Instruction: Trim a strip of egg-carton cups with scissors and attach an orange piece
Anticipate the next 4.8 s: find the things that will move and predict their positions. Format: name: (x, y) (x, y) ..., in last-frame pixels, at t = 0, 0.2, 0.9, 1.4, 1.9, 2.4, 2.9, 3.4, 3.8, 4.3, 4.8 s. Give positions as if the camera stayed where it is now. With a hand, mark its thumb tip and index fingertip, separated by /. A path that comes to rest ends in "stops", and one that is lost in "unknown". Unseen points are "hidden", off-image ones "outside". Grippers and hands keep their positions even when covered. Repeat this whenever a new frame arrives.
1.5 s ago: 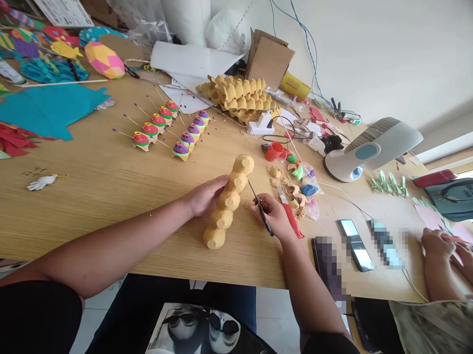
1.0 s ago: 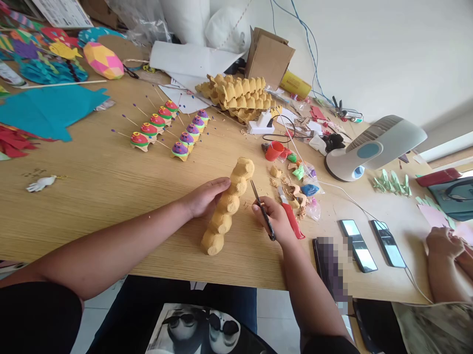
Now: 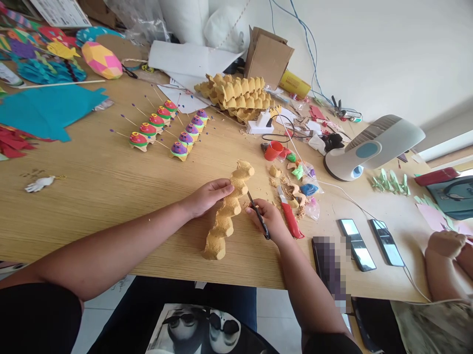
yellow egg-carton strip: (230, 207) (229, 203) (221, 206) (203, 186) (203, 178) (203, 176) (206, 175) (216, 185) (224, 194) (243, 202) (249, 183)
black-handled scissors: (257, 211) (261, 205) (265, 194) (261, 196) (258, 198) (259, 201) (257, 202) (265, 198) (261, 203) (263, 197) (270, 196)
left hand: (234, 187)/(234, 193) (232, 181)/(232, 189) (235, 184)/(237, 191) (223, 177)/(224, 177) (218, 170)/(226, 172) (220, 172)/(227, 172) (220, 174)/(227, 171) unknown
right hand: (243, 209)/(251, 214) (248, 204)/(254, 209) (257, 199)/(263, 192) (261, 201)/(258, 190) (260, 202)/(256, 194) (264, 203)/(258, 199) (262, 208)/(258, 204) (259, 200)/(263, 195) (250, 207)/(256, 197) (247, 203)/(255, 196) (256, 198)/(267, 188)

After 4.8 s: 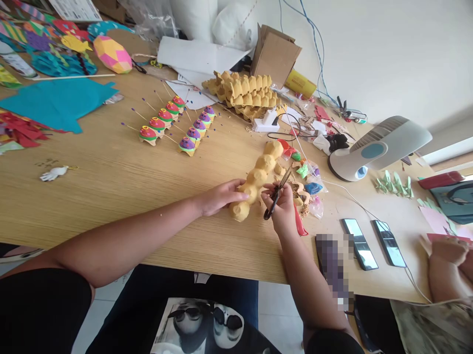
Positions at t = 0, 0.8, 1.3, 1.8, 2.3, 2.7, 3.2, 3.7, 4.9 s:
yellow egg-carton strip: (256, 179) (230, 144) (223, 146) (222, 145) (222, 145) (222, 145) (223, 145) (227, 146) (236, 149)
black-handled scissors: (276, 193) (256, 201) (255, 201) (257, 200) (255, 201) (255, 201) (261, 199) (258, 201) (262, 199)
left hand: (250, 196)/(254, 188) (232, 177)/(235, 160) (230, 176)/(232, 159) (230, 175)/(231, 157) (231, 174)/(233, 158) (230, 174)/(232, 157) (231, 175)/(233, 158) (234, 179)/(234, 162) (237, 182)/(237, 166)
right hand: (262, 194)/(273, 185) (248, 207)/(252, 201) (248, 206)/(252, 199) (250, 205)/(254, 198) (249, 206)/(252, 199) (249, 206)/(253, 200) (253, 202)/(256, 199) (250, 205)/(254, 201) (255, 203)/(259, 201)

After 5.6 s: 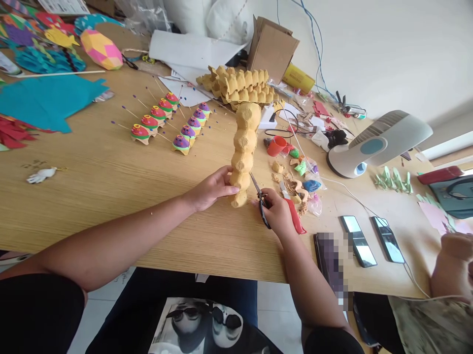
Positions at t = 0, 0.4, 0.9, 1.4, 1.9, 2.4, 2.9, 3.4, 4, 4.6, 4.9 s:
yellow egg-carton strip: (243, 158) (242, 158) (240, 160) (240, 161) (241, 162) (242, 163) (242, 165) (243, 167) (248, 168) (262, 187) (264, 196)
black-handled scissors: (261, 197) (260, 197) (260, 200) (260, 196) (261, 194) (261, 199) (263, 202) (278, 194) (270, 194) (293, 186) (304, 188)
left hand: (240, 189)/(241, 174) (240, 190)/(242, 175) (237, 187)/(244, 174) (236, 185)/(244, 174) (238, 183)/(247, 176) (232, 181)/(242, 178) (228, 180)/(237, 180) (228, 180)/(235, 181) (238, 192)/(245, 180) (246, 213)/(256, 193) (244, 218)/(257, 195)
right hand: (252, 200)/(256, 197) (251, 201)/(255, 197) (248, 202)/(254, 199) (252, 199)/(257, 194) (253, 197)/(259, 194) (249, 204)/(255, 200) (264, 202)/(254, 208) (279, 190)/(265, 197) (258, 194)/(263, 190) (294, 184)/(288, 184) (305, 182)/(295, 183)

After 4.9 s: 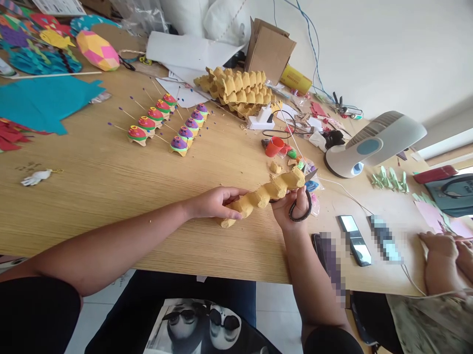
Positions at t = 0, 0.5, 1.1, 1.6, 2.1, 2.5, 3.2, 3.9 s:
yellow egg-carton strip: (262, 197) (262, 196) (265, 180) (263, 171) (240, 164) (224, 177) (217, 203) (215, 199)
black-handled scissors: (302, 189) (302, 187) (305, 190) (304, 191) (290, 186) (281, 190) (254, 199) (256, 198)
left hand: (242, 219)/(255, 195) (241, 207)/(250, 187) (239, 193)/(235, 166) (237, 182)/(243, 182) (219, 159)/(224, 161) (209, 149)/(220, 156) (235, 173)/(237, 194) (236, 173)/(230, 192)
right hand: (302, 182)/(293, 183) (314, 183)/(300, 180) (310, 181)/(305, 186) (309, 185)/(304, 185) (282, 186)/(284, 182) (273, 190)/(268, 188) (247, 205)/(249, 194) (250, 201)/(254, 197)

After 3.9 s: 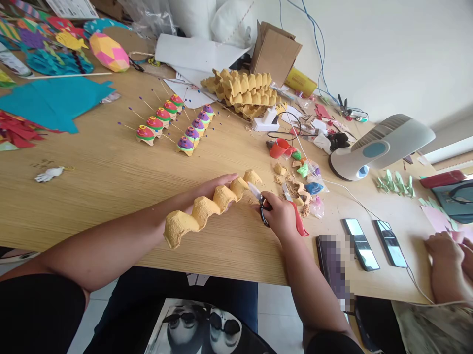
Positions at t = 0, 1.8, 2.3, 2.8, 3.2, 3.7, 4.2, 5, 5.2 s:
yellow egg-carton strip: (221, 200) (234, 192) (235, 193) (237, 198) (238, 200) (238, 199) (236, 198) (240, 202) (240, 204)
black-handled scissors: (261, 200) (282, 197) (269, 193) (261, 196) (263, 194) (263, 193) (262, 198) (274, 189) (274, 190)
left hand: (242, 173)/(235, 192) (243, 184)/(252, 191) (241, 184)/(250, 191) (245, 192)/(250, 192) (247, 198)/(251, 196) (245, 199)/(247, 197) (244, 195)/(245, 195) (245, 204)/(246, 204) (244, 207)/(246, 205)
right hand: (255, 202)/(258, 198) (268, 194)/(274, 186) (261, 200)/(265, 187) (257, 205)/(259, 192) (259, 204)/(262, 190) (260, 203)/(262, 190) (256, 206)/(260, 193) (266, 194)/(273, 186) (267, 194)/(274, 186)

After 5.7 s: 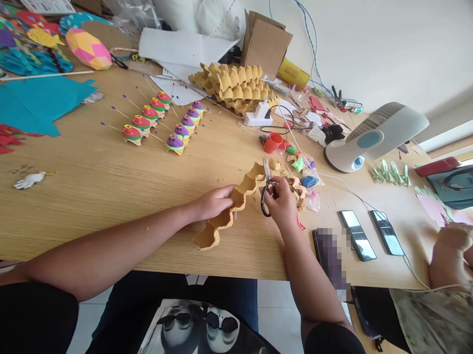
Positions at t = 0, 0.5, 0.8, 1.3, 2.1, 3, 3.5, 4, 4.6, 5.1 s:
yellow egg-carton strip: (234, 201) (233, 200) (231, 196) (227, 192) (223, 198) stops
black-handled scissors: (268, 185) (276, 185) (267, 185) (252, 197) (249, 199) (251, 199) (239, 206) (236, 207) (237, 206) (241, 204)
left hand: (237, 204)/(240, 202) (237, 202)/(239, 200) (238, 195)/(237, 195) (236, 187)/(238, 190) (236, 191)/(235, 201) (235, 189)/(232, 198) (238, 194)/(242, 195) (240, 194)/(242, 197) (240, 192)/(243, 199) (236, 194)/(234, 200)
right hand: (262, 190)/(268, 182) (267, 184)/(272, 180) (259, 188)/(266, 183) (248, 205)/(250, 192) (248, 205)/(248, 194) (246, 207)/(249, 197) (238, 212)/(238, 200) (232, 212)/(234, 200) (234, 210)/(235, 200) (239, 206)/(241, 198)

